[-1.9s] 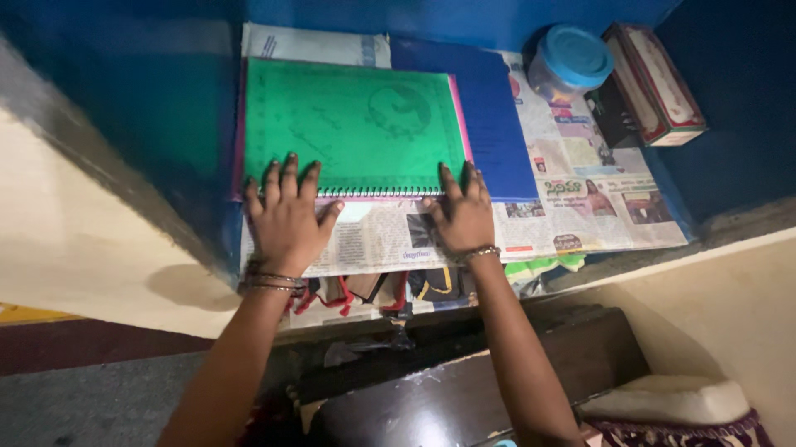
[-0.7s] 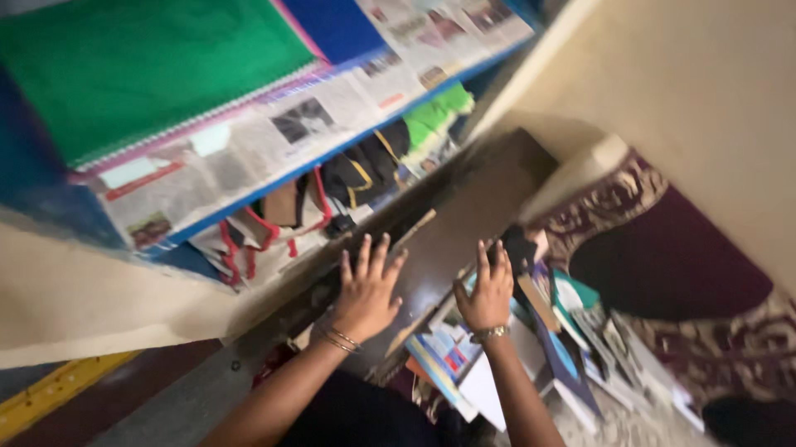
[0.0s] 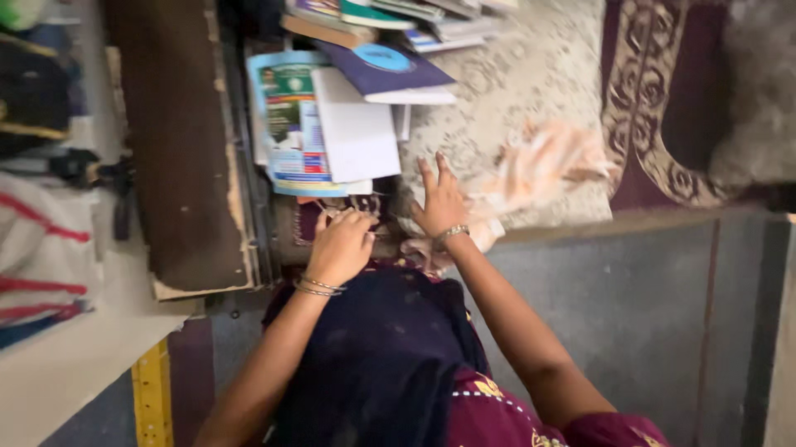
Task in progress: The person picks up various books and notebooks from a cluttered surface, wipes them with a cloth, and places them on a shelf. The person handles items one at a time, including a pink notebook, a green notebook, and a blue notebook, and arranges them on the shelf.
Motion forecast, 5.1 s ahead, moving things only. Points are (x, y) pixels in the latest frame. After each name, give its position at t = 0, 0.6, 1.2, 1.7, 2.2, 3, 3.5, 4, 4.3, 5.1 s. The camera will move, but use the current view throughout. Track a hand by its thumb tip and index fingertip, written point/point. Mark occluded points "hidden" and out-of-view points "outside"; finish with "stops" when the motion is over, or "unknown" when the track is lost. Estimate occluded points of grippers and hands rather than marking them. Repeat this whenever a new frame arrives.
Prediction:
purple notebook with blue oval: (386, 68) (386, 68) (394, 132) (335, 137) (274, 126) (220, 134) (189, 193) (250, 221) (163, 192) (312, 129)
peach and white cloth: (535, 174) (535, 174) (535, 174) (532, 207) (343, 174) (240, 213) (297, 281) (267, 143) (286, 261) (375, 289)
left hand: (374, 235)/(375, 220) (358, 224)/(350, 194) (303, 175)/(326, 176) (300, 154)/(303, 142) (237, 143)/(272, 130) (206, 196)/(227, 160) (77, 162)/(90, 144) (200, 187)/(223, 168) (190, 187)/(217, 172) (251, 100)/(278, 95)
right hand: (414, 205)/(425, 162) (452, 142)/(444, 150) (422, 177)/(415, 173) (507, 186)/(503, 185) (407, 175)/(408, 152) (211, 194)/(219, 100) (209, 268)/(205, 178) (172, 73)/(187, 13) (203, 336)/(198, 303) (380, 248)/(385, 228)

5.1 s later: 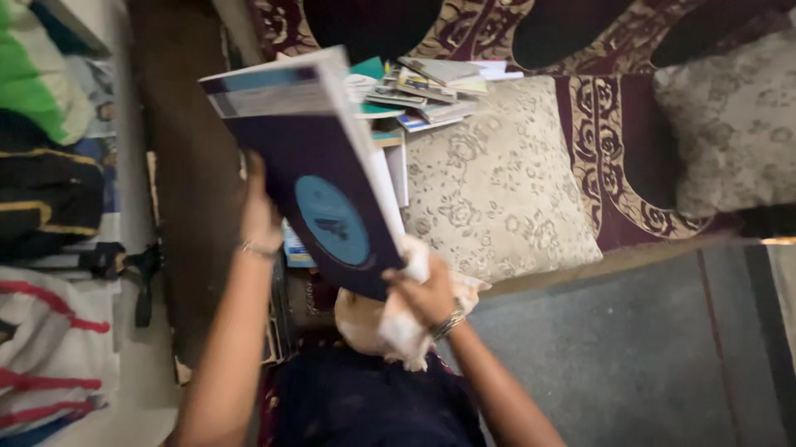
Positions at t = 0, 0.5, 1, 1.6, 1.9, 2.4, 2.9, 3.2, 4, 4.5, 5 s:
purple notebook with blue oval: (317, 180) (405, 177) (511, 147) (560, 140) (517, 154) stops
peach and white cloth: (398, 310) (446, 247) (525, 251) (476, 252) stops
white booklet: (392, 174) (392, 174) (392, 174) (392, 174) (392, 174) (368, 169) (376, 174) (384, 173) (377, 181) stops
light blue English textbook: (296, 246) (296, 246) (296, 246) (296, 246) (296, 246) (296, 246) (296, 246) (296, 246) (248, 277) (173, 275) (211, 292)
notebook with VR headset cover: hidden hidden hidden hidden hidden hidden hidden hidden (278, 174) (278, 174) (288, 188)
left hand: (257, 165)/(277, 157) (385, 195)/(413, 196) (468, 174)/(471, 171) (481, 195)/(470, 182) (382, 252)/(377, 244) (345, 267)/(340, 262) (322, 272)/(318, 266) (313, 295)/(311, 290) (227, 311)/(215, 298) (163, 320)/(134, 312) (205, 324)/(174, 328)
right hand: (396, 273)/(396, 254) (418, 248)/(419, 218) (531, 188)/(533, 185) (577, 170)/(563, 165) (517, 189)/(519, 190) (392, 217)/(399, 199) (422, 206)/(429, 198) (375, 215)/(375, 201) (265, 292)/(265, 290) (277, 236)/(285, 229) (312, 203)/(312, 206)

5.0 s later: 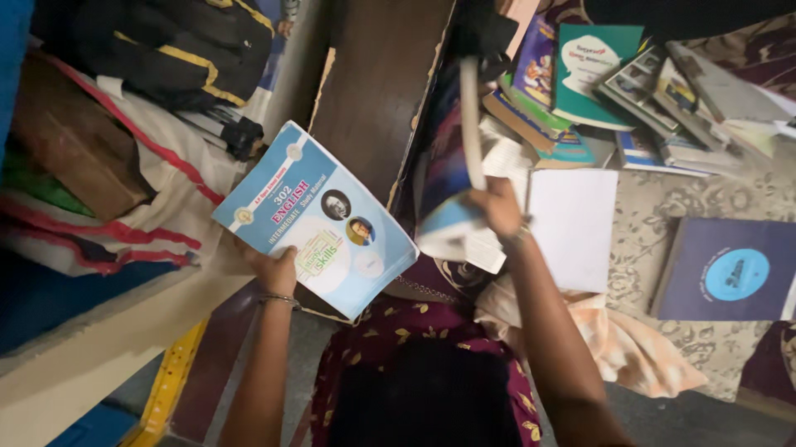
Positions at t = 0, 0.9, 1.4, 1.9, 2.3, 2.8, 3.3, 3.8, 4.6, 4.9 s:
purple notebook with blue oval: (734, 271) (734, 271) (734, 271) (734, 271) (734, 271) (734, 271) (734, 271) (734, 271) (779, 258) outside
peach and white cloth: (603, 338) (582, 344) (692, 371) outside outside outside outside (677, 380) (560, 348) (560, 348)
light blue English textbook: (316, 219) (296, 223) stops
notebook with VR headset cover: (454, 161) (412, 262) (737, 302) (731, 409) (724, 301) (705, 283) (574, 231) (580, 249) (467, 288) (450, 201)
left hand: (295, 244)/(267, 232) (422, 275)/(421, 260) (716, 336)/(726, 321) (768, 394)/(766, 388) (740, 314)/(755, 303) (718, 202)/(704, 170) (601, 241)/(615, 245) (615, 257)/(700, 256) (502, 256)/(518, 236) (410, 202)/(400, 190)
right hand: (470, 195)/(466, 195) (563, 331)/(571, 296) (692, 334)/(717, 307) outside (753, 345)/outside (772, 342)/outside outside (633, 341)/(618, 318) (776, 263)/(775, 247) outside

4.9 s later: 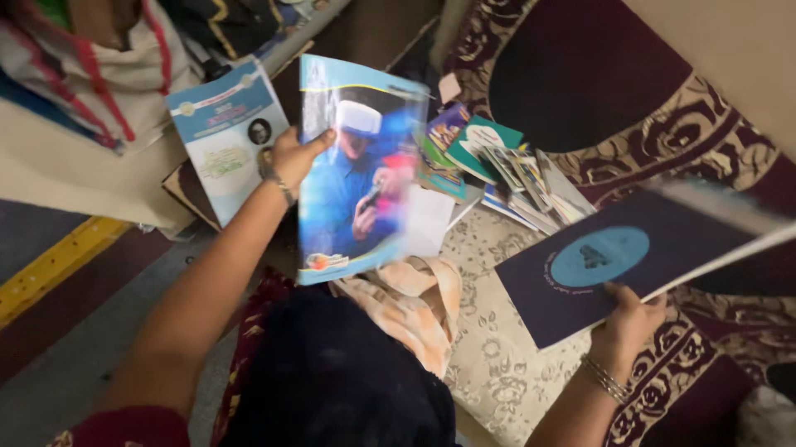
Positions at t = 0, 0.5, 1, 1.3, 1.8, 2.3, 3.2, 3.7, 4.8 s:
purple notebook with blue oval: (622, 258) (447, 137) (281, 155) (290, 158) (349, 88) (249, 191) (293, 173) (294, 181) (312, 12)
light blue English textbook: (230, 139) hidden hidden hidden hidden hidden (284, 179) (283, 184) (292, 20)
notebook with VR headset cover: (358, 168) (264, 156) (235, 179) (238, 181) (283, 173) (315, 157) (334, 134) (334, 140) (285, 120)
left hand: (328, 133)/(326, 133) (214, 123)/(222, 123) (238, 177)/(244, 178) (263, 196)/(255, 193) (248, 202)/(247, 195) (226, 215)/(221, 211) (283, 209)/(240, 198) (271, 198)/(277, 210) outside
right hand: (608, 285)/(631, 267) (443, 185)/(449, 170) (307, 185)/(329, 155) (327, 175)/(355, 157) (369, 122)/(383, 115) (276, 235)/(272, 186) (342, 175)/(347, 176) (347, 189)/(343, 194) (404, 114)/(403, 94)

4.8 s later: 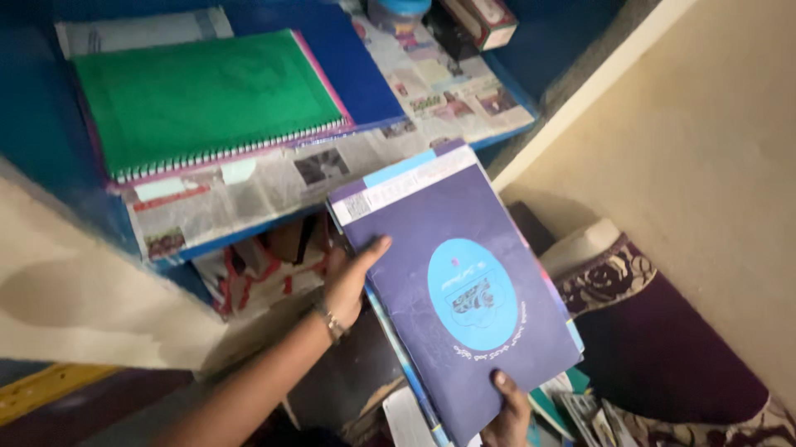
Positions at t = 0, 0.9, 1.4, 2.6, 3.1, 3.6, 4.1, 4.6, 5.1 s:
purple notebook with blue oval: (460, 292) (383, 56) (386, 48) (452, 51) (410, 41) (414, 32) (411, 35) (421, 25) (421, 25)
light blue English textbook: (450, 300) (367, 88) (369, 79) (432, 118) (401, 72) (404, 69) (399, 72) hidden hidden
notebook with VR headset cover: (410, 360) (344, 58) (355, 70) (420, 32) (379, 41) (384, 28) (382, 28) (395, 23) (395, 23)
plastic container with blue lid: (398, 12) (398, 12) (398, 12) outside (303, 12) (300, 13) (297, 22) outside (301, 10)
left hand: (387, 244)/(385, 233) (323, 124)/(299, 94) (353, 103)/(312, 63) (330, 8)/outside (296, 53)/(282, 18) (295, 56)/(277, 17) (291, 66)/(271, 28) (335, 30)/outside (292, 53)/(275, 17)
right hand: (500, 375)/(495, 349) (406, 121)/(401, 115) (407, 121)/(402, 118) (469, 153)/(468, 149) (439, 102)/(439, 101) (448, 95)/(445, 97) (436, 105)/(453, 130) (455, 131)/(452, 140) (456, 134)/(455, 132)

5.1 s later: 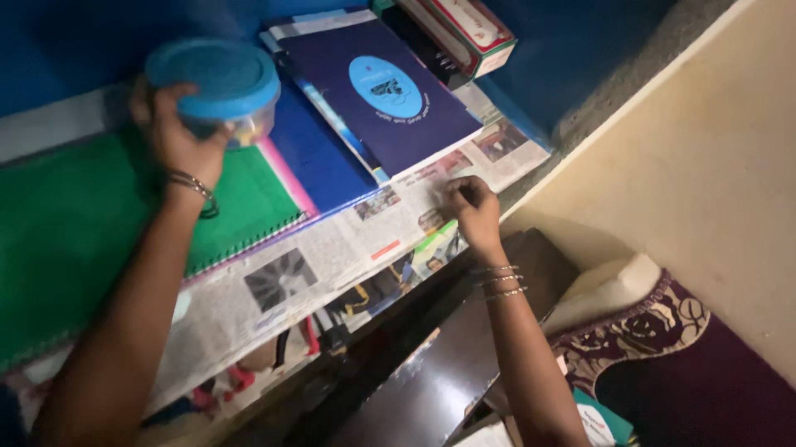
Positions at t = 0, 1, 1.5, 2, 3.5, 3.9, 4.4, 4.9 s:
purple notebook with blue oval: (379, 91) (379, 91) (385, 117) (384, 118) (374, 95) (378, 100) (376, 90) (375, 86)
notebook with VR headset cover: (327, 118) (327, 118) (315, 131) (318, 123) (302, 111) (306, 112) (313, 91) (314, 82)
plastic container with blue lid: (216, 92) (248, 57) (233, 69) stops
left hand: (230, 125)/(194, 92) (259, 96)/(227, 48) (393, 162)/(363, 115) (390, 162)/(335, 127) (384, 154)/(320, 129) (391, 158)/(332, 124) (392, 158)/(333, 122) (388, 156)/(327, 119)
right hand: (453, 191)/(451, 187) (453, 296)/(452, 289) (454, 225)/(451, 211) (469, 127)/(483, 135) (448, 119)/(456, 101) (450, 123)/(464, 102) (438, 128)/(449, 93) (486, 80)/(473, 81)

